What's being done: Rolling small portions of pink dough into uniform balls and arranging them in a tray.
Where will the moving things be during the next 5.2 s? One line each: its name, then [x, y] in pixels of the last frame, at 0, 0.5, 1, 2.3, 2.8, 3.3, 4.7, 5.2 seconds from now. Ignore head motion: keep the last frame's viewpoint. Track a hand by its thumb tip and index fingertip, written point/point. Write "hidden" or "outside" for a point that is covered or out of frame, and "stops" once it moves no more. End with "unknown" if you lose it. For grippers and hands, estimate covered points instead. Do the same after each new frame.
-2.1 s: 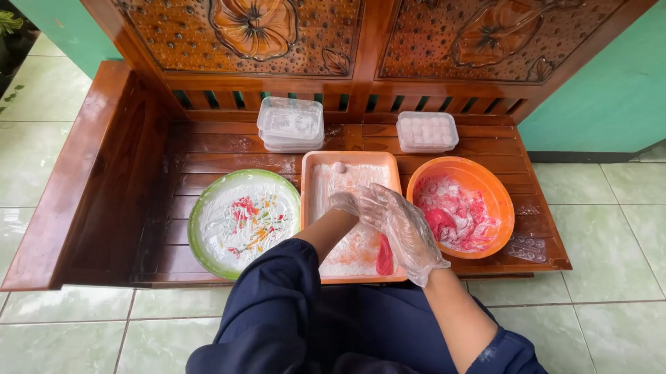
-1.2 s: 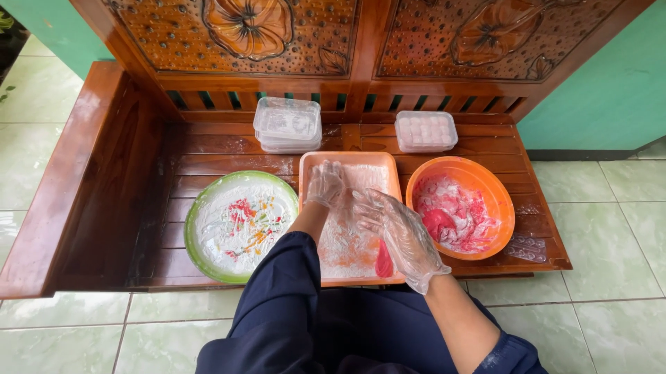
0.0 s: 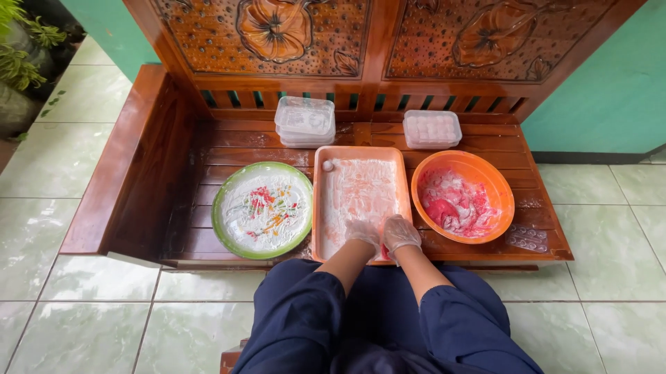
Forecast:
pink dough portion: [385, 251] [388, 250] [398, 199] [380, 184] [374, 190] [377, 188] [365, 181] [372, 187]
left hand: [384, 238]/[373, 233] [387, 240]/[376, 224] [385, 196]/[377, 193] [372, 174]/[371, 176] [382, 192]/[376, 182] [385, 186]/[377, 179] [359, 167]/[363, 171] [371, 185]/[363, 161]
right hand: [383, 229]/[391, 227] [384, 238]/[387, 225] [400, 196]/[401, 186] [411, 168]/[409, 172] [370, 201]/[372, 182] [374, 200]/[373, 180] [386, 218]/[385, 221] [383, 174]/[377, 170]

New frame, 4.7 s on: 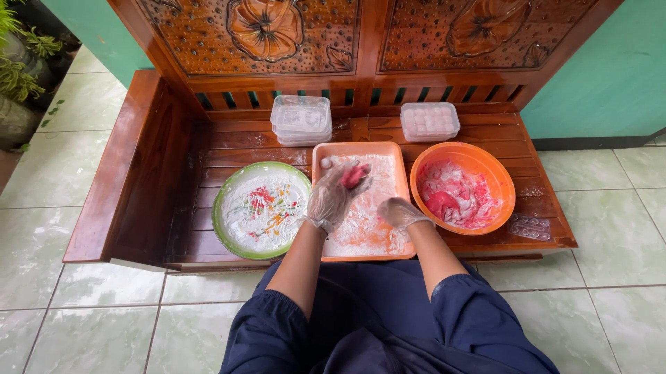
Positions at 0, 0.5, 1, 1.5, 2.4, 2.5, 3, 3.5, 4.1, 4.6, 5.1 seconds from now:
pink dough portion: [355, 176] [363, 181] [349, 182] [368, 182] [363, 184] [366, 182] [365, 180] [359, 186] [356, 186] [356, 190] hidden
left hand: [349, 162]/[354, 165] [363, 179]/[354, 155] [346, 183]/[345, 168] [368, 193]/[359, 155] [360, 173]/[363, 168] [362, 173]/[367, 167] [370, 181]/[369, 161] [356, 172]/[365, 169] [357, 166]/[359, 153] [357, 169]/[363, 159] [386, 182]/[382, 166]
right hand: [382, 212]/[382, 215] [374, 168]/[369, 163] [350, 186]/[347, 180] [363, 185]/[364, 172] [367, 177]/[367, 173] [367, 178]/[369, 174] [366, 181]/[368, 173] [361, 183]/[358, 180] [355, 190]/[353, 174] [360, 175]/[356, 188] [368, 162]/[368, 145]

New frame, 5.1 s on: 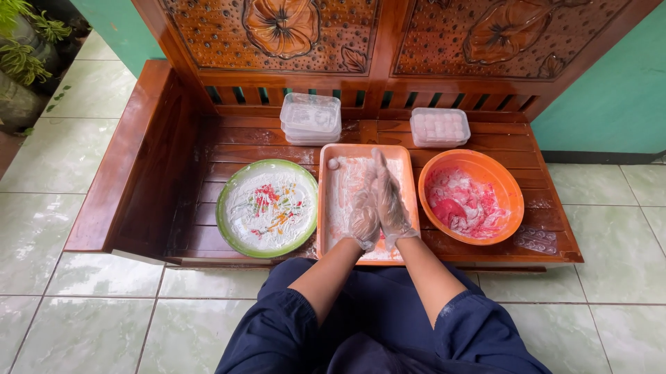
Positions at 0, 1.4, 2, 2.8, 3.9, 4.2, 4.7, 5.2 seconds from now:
pink dough portion: hidden hidden [383, 197] [381, 198] [375, 201] [394, 204] [358, 197] [372, 200]
left hand: [396, 183]/[392, 167] [370, 178]/[362, 159] [380, 188]/[368, 163] [374, 191]/[359, 162] [364, 182]/[365, 156] [388, 189]/[397, 203] [348, 162]/[351, 152] [353, 172]/[362, 164]
right hand: [379, 162]/[379, 145] [365, 183]/[371, 160] [411, 170]/[380, 154] [391, 170]/[378, 157] [389, 177]/[376, 165] [424, 163]/[406, 147] [375, 186]/[357, 169] [378, 168]/[353, 170]

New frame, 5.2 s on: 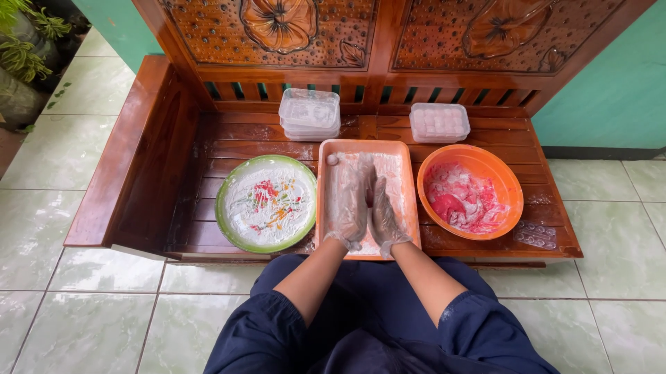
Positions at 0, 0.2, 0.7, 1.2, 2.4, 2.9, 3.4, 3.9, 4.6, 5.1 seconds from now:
pink dough portion: [369, 196] [382, 197] [363, 195] [356, 195] [349, 196] [384, 195] [351, 192] [369, 197] [359, 193] [368, 197]
left hand: [350, 168]/[360, 161] [365, 188]/[369, 184] [351, 169]/[357, 167] [344, 183]/[344, 159] [333, 171]/[326, 153] [358, 198]/[370, 185] [343, 168]/[341, 152] [342, 176]/[345, 158] [360, 176]/[348, 149] [342, 181]/[333, 164]
right hand: [374, 165]/[350, 167] [399, 167]/[381, 153] [387, 179]/[356, 159] [363, 190]/[359, 169] [347, 199]/[349, 174] [403, 165]/[380, 151] [367, 191]/[355, 173] [377, 180]/[364, 167] [377, 190]/[359, 166] [369, 183]/[356, 169]

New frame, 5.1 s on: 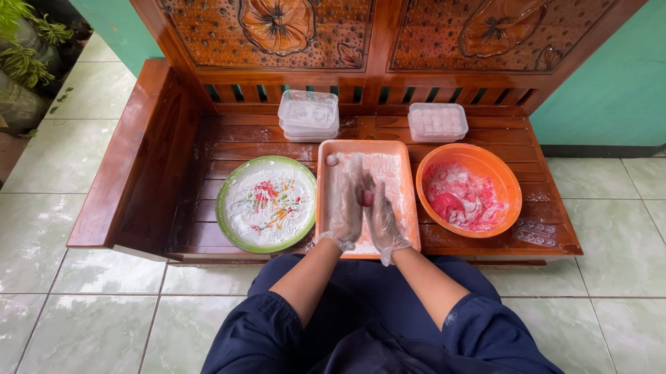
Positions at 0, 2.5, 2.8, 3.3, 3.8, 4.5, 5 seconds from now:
pink dough portion: [366, 197] [367, 193] [387, 193] [357, 191] [356, 189] [357, 194] [364, 195]
left hand: [341, 181]/[332, 165] [359, 179]/[354, 163] [362, 190]/[378, 176] [346, 176]/[352, 163] [335, 169]/[347, 147] [359, 185]/[354, 167] [339, 158]/[344, 160]
right hand: [366, 183]/[354, 169] [371, 185]/[363, 168] [402, 165]/[382, 151] [372, 189]/[356, 174] [367, 189]/[359, 171] [368, 187]/[367, 170] [372, 191]/[363, 168]

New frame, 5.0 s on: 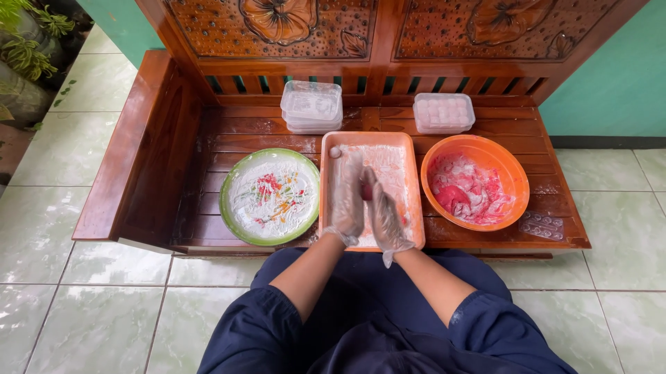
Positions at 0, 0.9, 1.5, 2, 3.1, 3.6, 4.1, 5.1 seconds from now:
pink dough portion: [366, 190] [356, 189] [391, 194] [360, 188] [369, 189] [360, 195] [349, 196] [340, 180]
left hand: [340, 153]/[346, 155] [327, 157]/[335, 144] [381, 179]/[390, 194] [357, 155]/[373, 154] [368, 162]/[367, 165] [339, 151]/[337, 141] [330, 166]/[319, 142] [304, 148]/[300, 146]
right hand: [375, 186]/[365, 163] [378, 201]/[367, 178] [414, 169]/[389, 156] [376, 190]/[364, 174] [380, 177]/[361, 169] [354, 198]/[358, 181] [340, 200]/[341, 190] [356, 183]/[350, 172]

